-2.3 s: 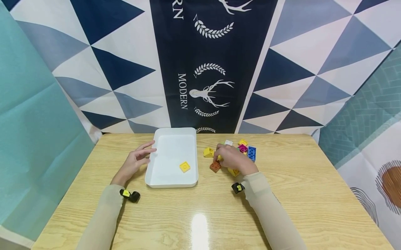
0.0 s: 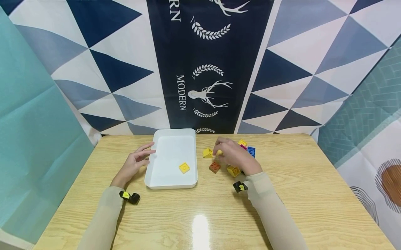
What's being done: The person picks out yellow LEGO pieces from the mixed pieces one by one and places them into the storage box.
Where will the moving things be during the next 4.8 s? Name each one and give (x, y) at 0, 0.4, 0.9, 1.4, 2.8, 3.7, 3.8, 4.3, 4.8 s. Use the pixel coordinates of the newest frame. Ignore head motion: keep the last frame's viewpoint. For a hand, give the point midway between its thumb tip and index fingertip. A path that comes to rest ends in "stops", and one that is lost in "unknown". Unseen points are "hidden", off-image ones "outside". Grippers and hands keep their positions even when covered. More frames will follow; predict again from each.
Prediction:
yellow LEGO brick: (219, 153) (219, 152) (218, 152) (218, 152) (215, 152) (213, 152) (212, 152) (210, 151) (207, 150)
right hand: (221, 158) (221, 156) (220, 156) (219, 156) (217, 157) (215, 156) (214, 156) (212, 156) (210, 155)

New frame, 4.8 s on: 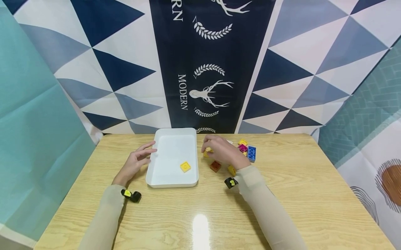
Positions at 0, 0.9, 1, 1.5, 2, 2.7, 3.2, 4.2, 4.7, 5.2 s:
yellow LEGO brick: (208, 149) (203, 148) (202, 148) (199, 147) (195, 145) (191, 144) (188, 143) (186, 143) (185, 147) (185, 151)
right hand: (210, 154) (205, 152) (205, 152) (202, 152) (198, 150) (195, 149) (192, 149) (190, 149) (191, 153) (192, 158)

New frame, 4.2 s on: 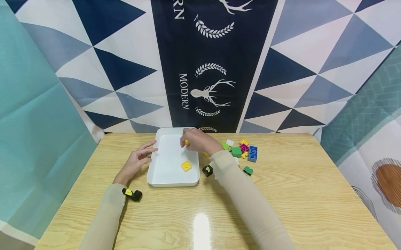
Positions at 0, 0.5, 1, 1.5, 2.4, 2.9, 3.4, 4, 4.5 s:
yellow LEGO brick: (187, 142) (186, 147) (186, 151) (185, 154) stops
right hand: (191, 148) (192, 153) (193, 157) (191, 161) (192, 162) (192, 162) (191, 163) (189, 163) (188, 163)

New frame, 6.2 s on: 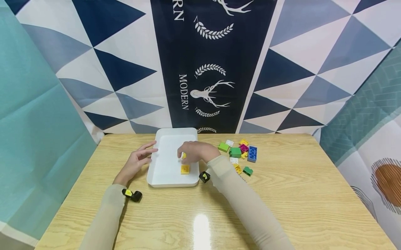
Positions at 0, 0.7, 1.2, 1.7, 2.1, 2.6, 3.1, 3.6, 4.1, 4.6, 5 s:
right hand: (187, 161) (188, 158) (188, 155) (190, 152) (194, 153) (201, 153) (207, 153) (211, 151) (211, 152) (210, 154) (210, 156)

